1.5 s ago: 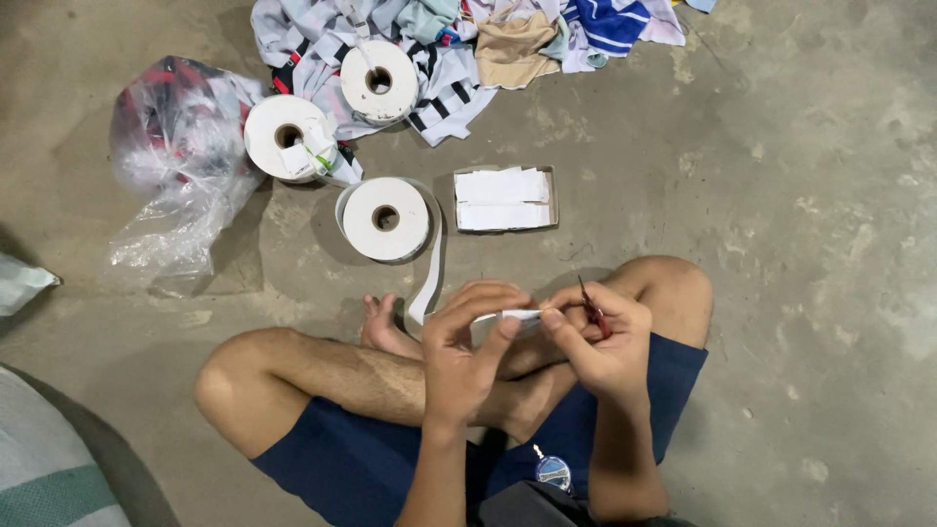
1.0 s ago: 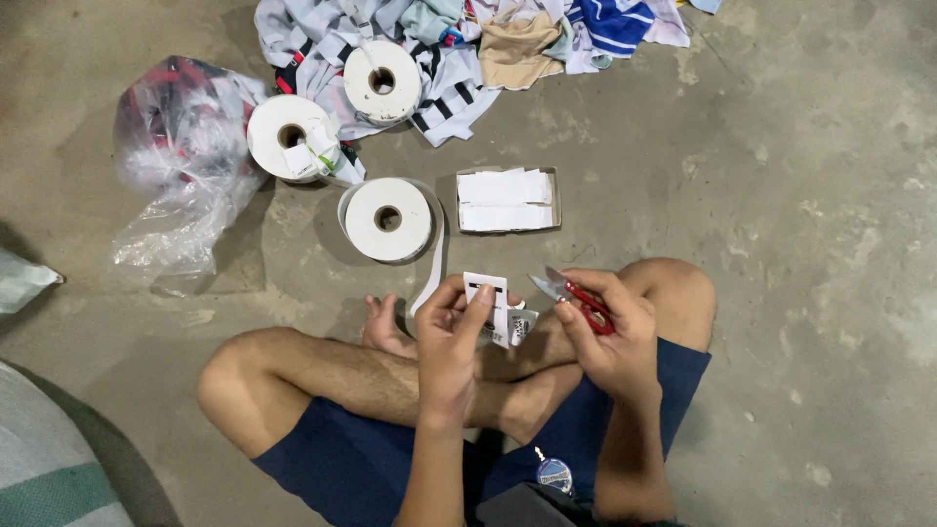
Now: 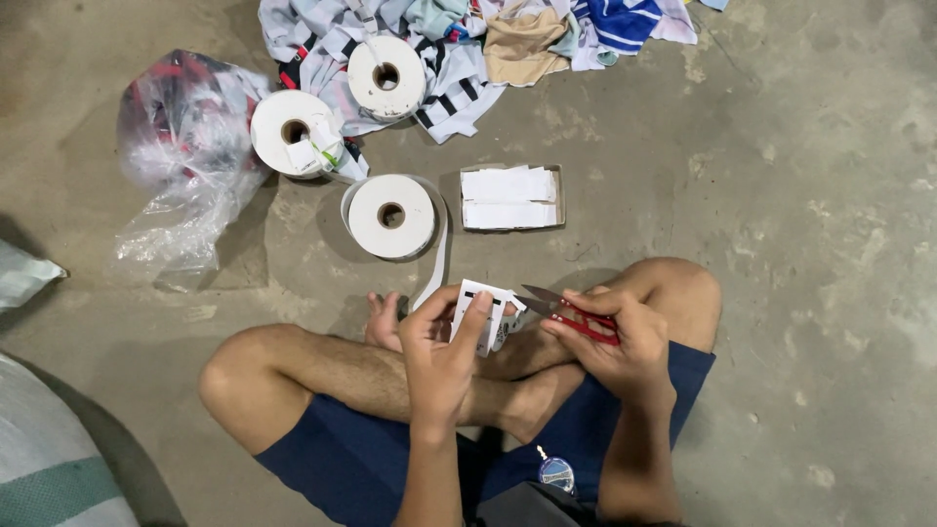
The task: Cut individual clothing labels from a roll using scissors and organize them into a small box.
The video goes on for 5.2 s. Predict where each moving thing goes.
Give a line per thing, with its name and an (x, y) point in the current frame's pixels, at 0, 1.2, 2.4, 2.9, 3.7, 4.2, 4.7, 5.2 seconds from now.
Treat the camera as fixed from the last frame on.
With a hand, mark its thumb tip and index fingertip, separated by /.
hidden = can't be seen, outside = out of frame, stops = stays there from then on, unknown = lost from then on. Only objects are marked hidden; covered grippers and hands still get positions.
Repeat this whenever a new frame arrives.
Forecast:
red thread snips: (574, 315) (576, 320) (569, 351) stops
white printed label strip: (488, 313) (491, 319) (506, 345) stops
left hand: (499, 294)/(504, 294) (502, 301)/(506, 304) (520, 347)/(517, 340) (521, 348)/(520, 343) (523, 348)/(525, 347) stops
right hand: (549, 317)/(573, 297) (546, 325)/(572, 303) (558, 353)/(591, 347) (561, 355)/(597, 348) (561, 353)/(597, 351) (561, 353)/(596, 353) (559, 354)/(589, 351) (560, 351)/(589, 350)

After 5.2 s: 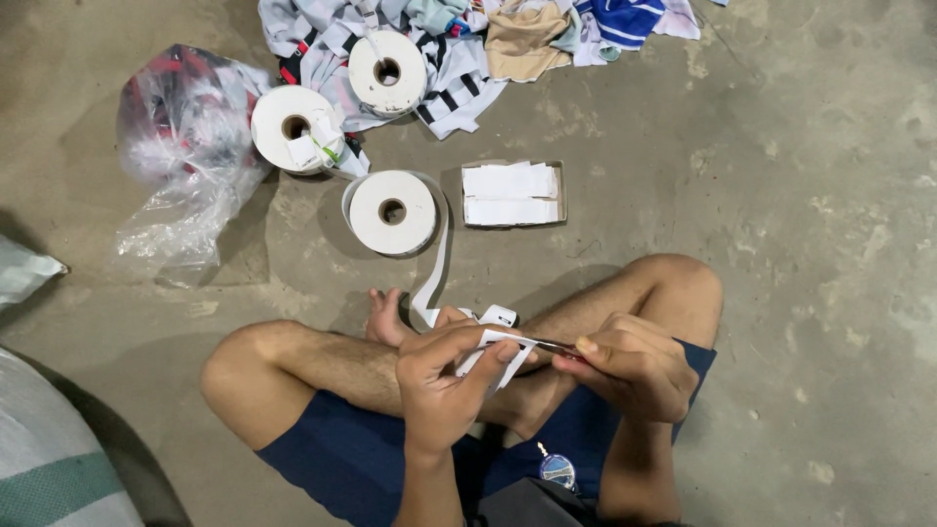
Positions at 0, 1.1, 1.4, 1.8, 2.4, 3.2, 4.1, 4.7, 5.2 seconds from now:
red thread snips: (561, 348) (590, 313) (576, 280) (597, 290) (619, 310) (624, 320) (625, 327) (560, 281) (557, 301)
white printed label strip: (502, 341) (482, 303) (496, 290) (504, 295) (507, 312) (508, 313) (500, 319) (483, 295) (466, 301)
left hand: (516, 339)/(525, 343) (483, 287)/(485, 289) (503, 273)/(500, 263) (531, 285)/(514, 262) (519, 303)/(512, 299) (525, 309)/(522, 305) (534, 315)/(527, 307) (475, 278)/(485, 281) (463, 279)/(470, 279)
right hand: (555, 347)/(584, 346) (561, 321)/(592, 289) (542, 284)/(556, 298) (534, 276)/(574, 308) (532, 302)/(591, 326) (533, 312)/(594, 335) (535, 314)/(595, 343) (574, 278)/(549, 281) (531, 310)/(543, 276)

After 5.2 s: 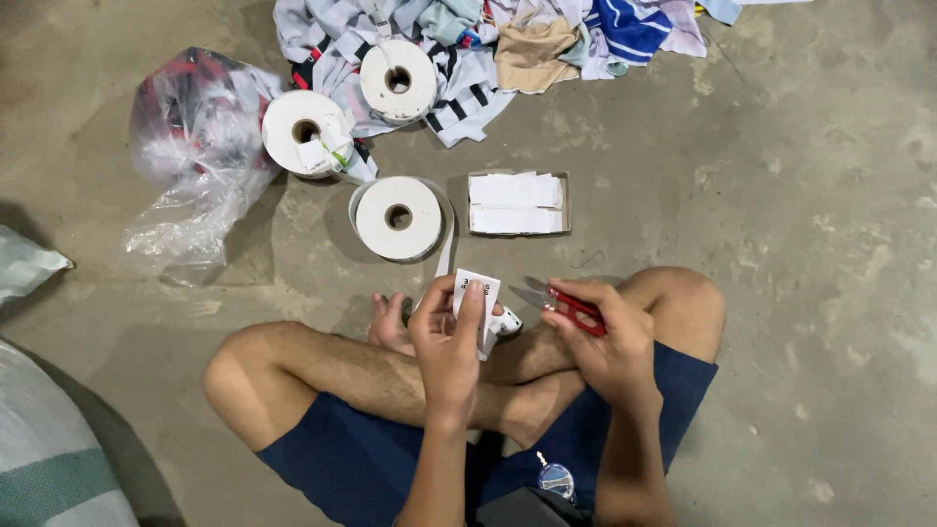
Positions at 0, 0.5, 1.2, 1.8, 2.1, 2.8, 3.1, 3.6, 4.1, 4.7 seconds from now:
red thread snips: (568, 306) (567, 315) (574, 325) (579, 319) (577, 325) (566, 333) (566, 335) (565, 337) (566, 341) (571, 342)
white printed label strip: (479, 303) (488, 301) (497, 314) (502, 315) (503, 320) (503, 331) (500, 332) (501, 336) (504, 336) (511, 328)
left hand: (476, 282)/(483, 282) (491, 289)/(500, 291) (509, 303)/(514, 305) (513, 303)/(520, 304) (510, 308)/(516, 307) (519, 319)/(524, 318) (517, 321)/(522, 320) (519, 325)/(523, 326) (524, 327)/(529, 330) (527, 323)/(535, 322)
right hand: (541, 315)/(555, 282) (561, 298)/(548, 291) (541, 321)/(559, 303) (555, 321)/(573, 306) (556, 322)/(574, 314) (558, 331)/(577, 329) stops

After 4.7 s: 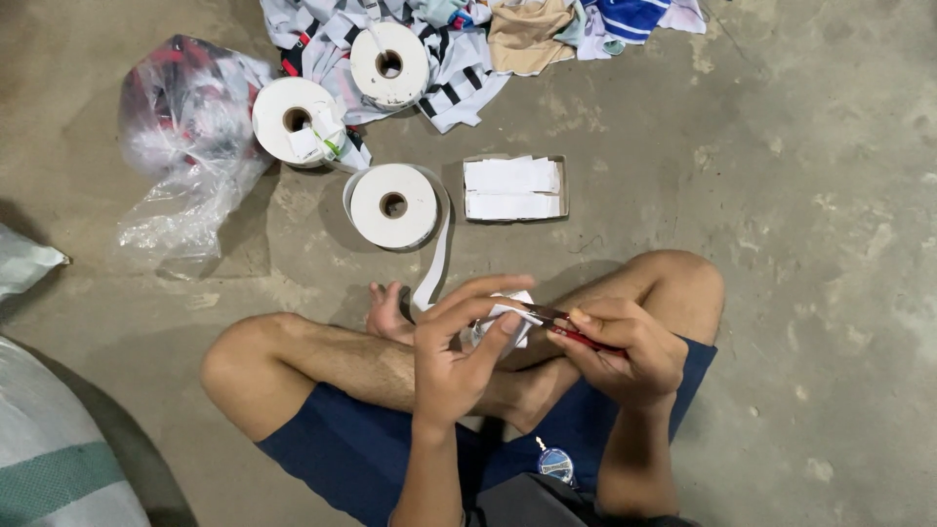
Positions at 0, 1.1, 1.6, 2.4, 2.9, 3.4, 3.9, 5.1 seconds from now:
red thread snips: (568, 329) (556, 331) (558, 334) (555, 332) (554, 267) (572, 238) (559, 197) (541, 253)
white printed label strip: (505, 316) (509, 327) (509, 327) (496, 324) (500, 295) (490, 293) (486, 290) (504, 279)
single cut white label: hidden hidden hidden hidden hidden (527, 242) (526, 194) hidden
left hand: (521, 311)/(530, 310) (523, 325)/(523, 326) (523, 327)/(524, 326) (529, 332)/(532, 333) (504, 268)/(518, 268) (480, 269)/(486, 278) (473, 265)/(481, 276) (492, 262)/(479, 240)
right hand: (548, 321)/(569, 319) (547, 328)/(568, 333) (547, 345)/(577, 331) (549, 344)/(580, 336) (521, 280)/(525, 259) (548, 240)/(546, 244) (533, 195)/(528, 199) (507, 256)/(510, 259)

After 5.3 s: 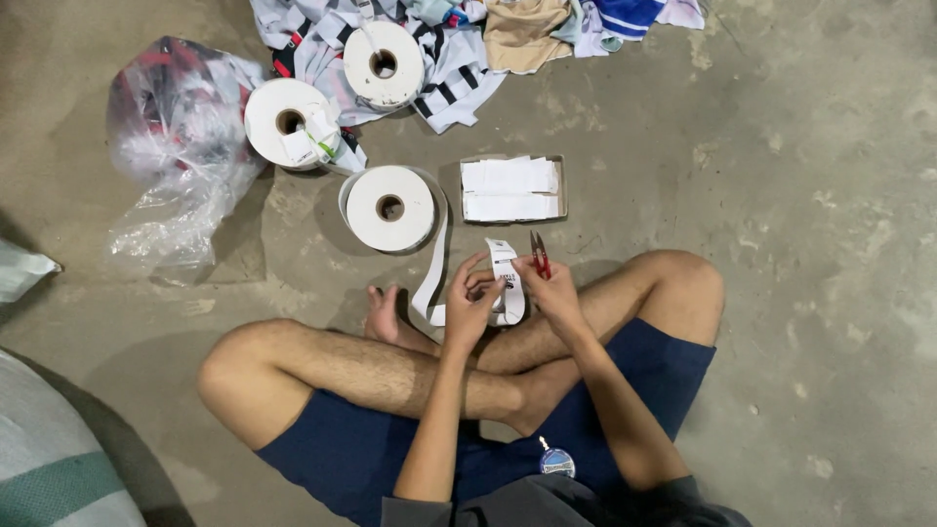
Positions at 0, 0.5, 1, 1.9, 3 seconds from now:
left hand: (504, 283)/(483, 252) (500, 274)/(485, 249) (497, 270)/(492, 262) (495, 267)/(494, 261) (491, 262)/(492, 258)

